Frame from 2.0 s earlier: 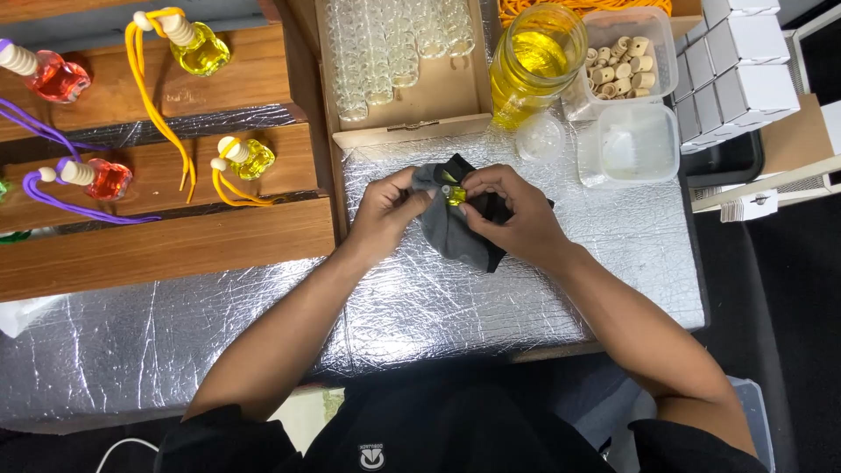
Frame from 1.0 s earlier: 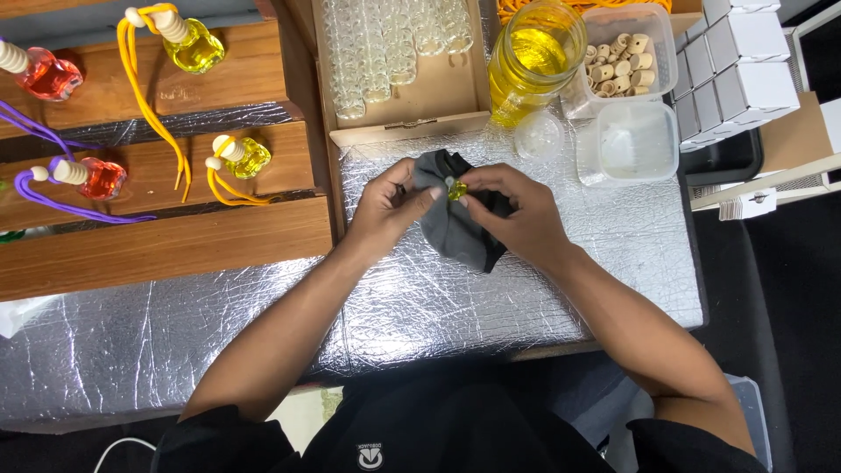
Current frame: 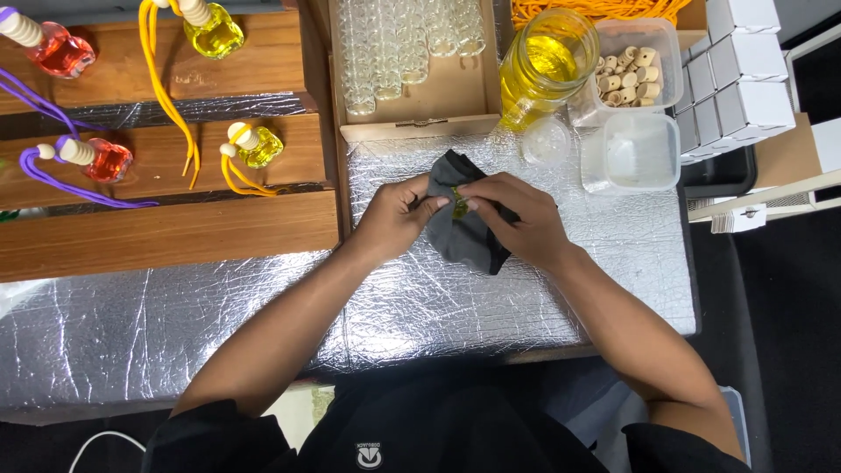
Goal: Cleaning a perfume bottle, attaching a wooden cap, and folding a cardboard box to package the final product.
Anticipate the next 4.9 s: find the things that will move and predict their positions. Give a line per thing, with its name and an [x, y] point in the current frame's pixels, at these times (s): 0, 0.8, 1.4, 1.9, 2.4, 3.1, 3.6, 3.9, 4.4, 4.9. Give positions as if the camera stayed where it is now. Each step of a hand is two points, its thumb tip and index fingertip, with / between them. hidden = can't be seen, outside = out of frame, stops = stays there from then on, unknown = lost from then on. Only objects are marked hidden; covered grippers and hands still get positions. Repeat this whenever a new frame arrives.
small glass bottle of yellow perfume: [460, 205] [460, 200] [479, 181] [474, 166] [463, 167] stops
grey cloth with black trim: [464, 226] [469, 229] [452, 218] [450, 231] [449, 240] [444, 247] [422, 261] [418, 313] [230, 336] [111, 339]
left hand: [445, 202]/[460, 192] [456, 220]/[470, 191] [417, 188]/[434, 176] [430, 190]/[442, 194] [447, 200]/[456, 203] [438, 224]/[412, 203] [463, 279]/[436, 219] [459, 337]/[445, 272] [281, 324]/[201, 302] [258, 356]/[277, 332]
right hand: [471, 198]/[458, 187] [465, 205]/[465, 192] [497, 178]/[500, 167] [486, 164]/[490, 152] [487, 161]/[477, 149] [459, 222]/[469, 202] [479, 197]/[489, 193] [494, 199]/[503, 201] [494, 200]/[508, 203] [477, 197]/[495, 176]

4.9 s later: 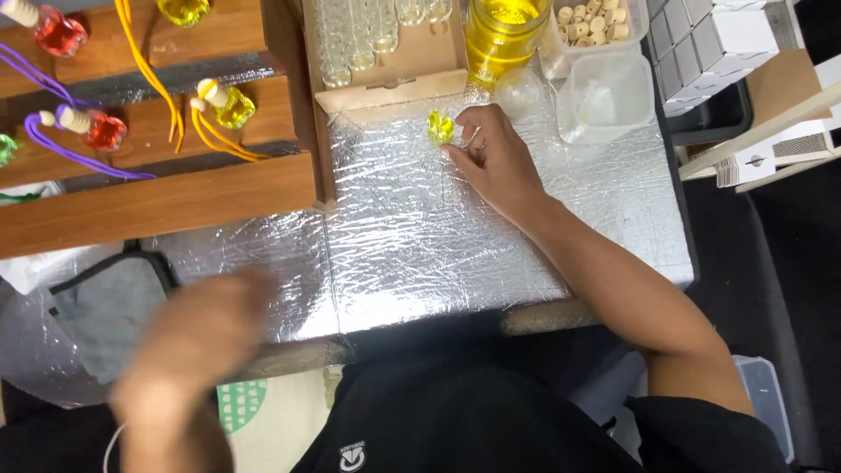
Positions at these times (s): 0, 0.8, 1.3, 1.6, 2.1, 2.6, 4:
small glass bottle of yellow perfume: [440, 127] [444, 131] [432, 117] [423, 117] stops
left hand: [246, 312]/[267, 294] [429, 153]/[435, 132] [423, 125]/[424, 102] [416, 124]/[415, 100] [420, 126]/[414, 92] [395, 124]/[405, 95] [383, 152]/[387, 123]
right hand: [448, 151]/[462, 127] [454, 143]/[455, 122] [448, 143]/[430, 123] [447, 142]/[431, 114] [440, 142]/[427, 113] [459, 139]/[441, 126] outside

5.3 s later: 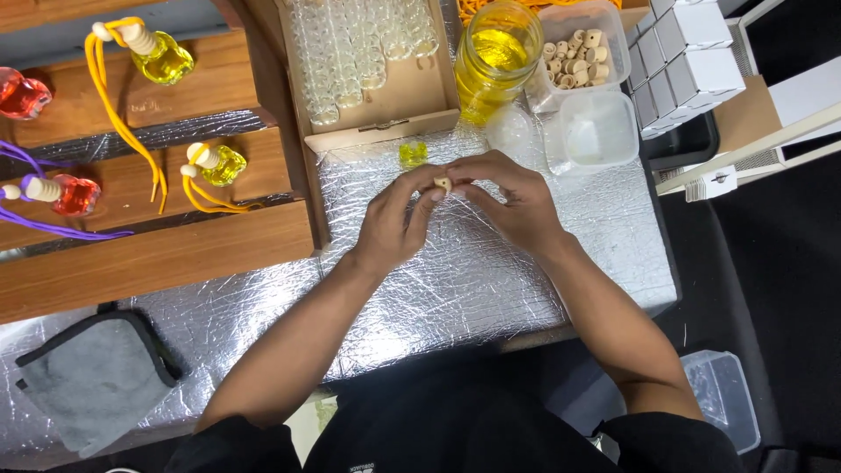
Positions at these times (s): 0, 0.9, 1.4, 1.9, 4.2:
right hand: [456, 190]/[447, 169] [459, 178]/[444, 166] [455, 183]/[442, 163] [470, 174]/[461, 162] unknown

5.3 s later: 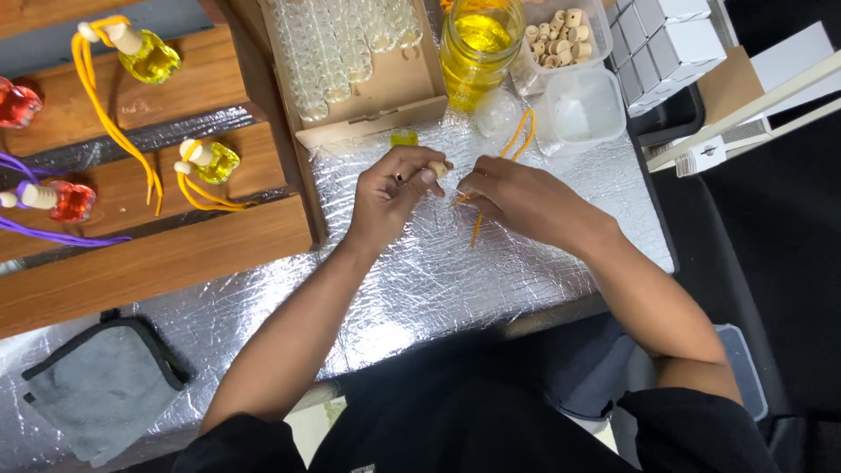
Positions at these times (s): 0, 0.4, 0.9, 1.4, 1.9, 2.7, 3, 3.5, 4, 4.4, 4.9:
wooden bottle cap: [438, 168] [426, 155] [427, 154] [430, 157] [434, 159] [433, 159] [425, 158] [394, 153] [362, 147] [336, 142] [345, 141]
orange cord: [499, 171] [486, 197] [480, 183] [478, 181] [478, 184] [477, 196] [486, 196] [482, 208] [505, 179] [497, 180] [488, 180]
small wooden bead: hidden hidden hidden hidden hidden [448, 153] [454, 141] [425, 159] [396, 177] [372, 191] hidden
left hand: [433, 170]/[443, 154] [415, 156]/[423, 143] [421, 157]/[421, 142] [428, 163]/[424, 148] [433, 165]/[429, 148] [427, 160]/[428, 148] [428, 157]/[436, 151] [394, 145]/[399, 137] [353, 136]/[353, 132] [329, 138]/[329, 132] [335, 137]/[336, 136]
right hand: [473, 205]/[464, 198] [464, 173]/[457, 161] [465, 160]/[459, 147] [459, 157]/[451, 148] [454, 158]/[447, 151] [456, 154]/[446, 159] [467, 145]/[462, 141] [464, 151]/[460, 147] [428, 188]/[408, 178] [405, 205]/[393, 182] [401, 207]/[381, 201]

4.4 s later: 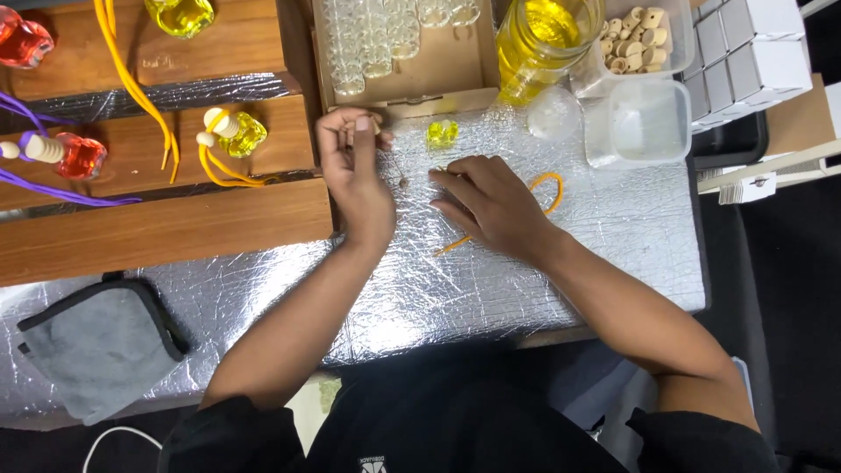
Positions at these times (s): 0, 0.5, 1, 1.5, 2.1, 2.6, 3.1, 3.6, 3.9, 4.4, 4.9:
wooden bottle cap: [374, 126] [384, 125] [421, 139] [460, 154] [456, 147] [462, 156] [468, 157] [472, 164] stops
orange cord: [541, 191] [531, 188] [510, 213] [511, 218] [522, 210] [518, 213] [513, 215] [518, 213] [514, 211] stops
small wooden bead: [403, 183] hidden hidden hidden [493, 130] stops
left hand: [367, 121]/[368, 114] [373, 119]/[374, 118] [421, 132]/[417, 129] [458, 167]/[457, 144] [447, 155]/[454, 133] [453, 156]/[462, 142] [458, 163]/[469, 142] [470, 177]/[465, 149] stops
right hand: [436, 203]/[428, 176] [431, 203]/[411, 193] [494, 148]/[486, 141] [500, 139]/[490, 126] [509, 145]/[507, 134] [503, 153]/[497, 146] [496, 161]/[488, 153] [491, 161]/[490, 149] [488, 161]/[481, 143] [485, 162]/[477, 146] [485, 163]/[477, 149]

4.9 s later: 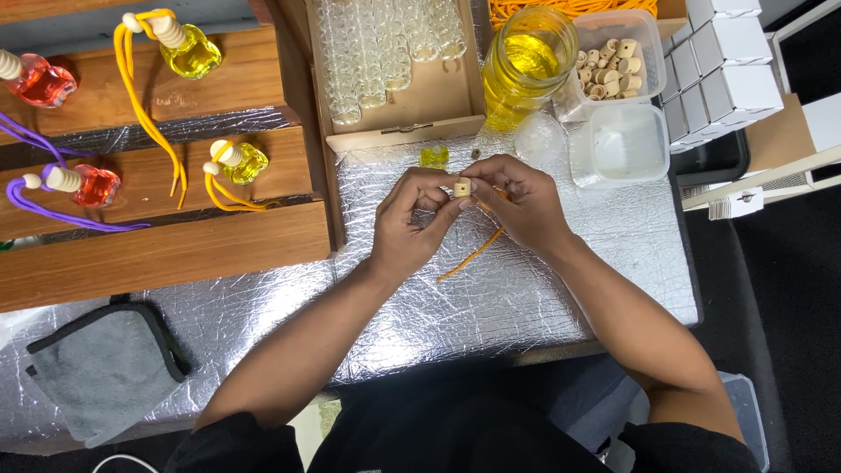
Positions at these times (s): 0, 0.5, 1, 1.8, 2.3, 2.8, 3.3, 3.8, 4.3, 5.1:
wooden bottle cap: [461, 188] [460, 180] [458, 175] [460, 186] [463, 183] [463, 189] [468, 184] [480, 172] [488, 168] [480, 177]
orange cord: [499, 230] [502, 227] [503, 225] [496, 234] [501, 224] [490, 227] [492, 225] [495, 213] [498, 200] [503, 210]
left hand: [462, 195]/[455, 178] [454, 190]/[453, 167] [443, 183]/[449, 166] [449, 181]/[448, 180] [430, 178]/[434, 180] [428, 178]/[434, 185] [451, 187]/[458, 176] [461, 196]/[472, 168] [454, 202]/[473, 169] [462, 198]/[471, 173]
right hand: [472, 186]/[464, 173] [481, 179]/[471, 165] [477, 180]/[479, 162] [463, 203]/[456, 174] [468, 195]/[461, 172] [470, 200]/[458, 178] [473, 193]/[463, 171] [484, 177]/[480, 159] [492, 171]/[487, 156] [484, 181]/[480, 166]

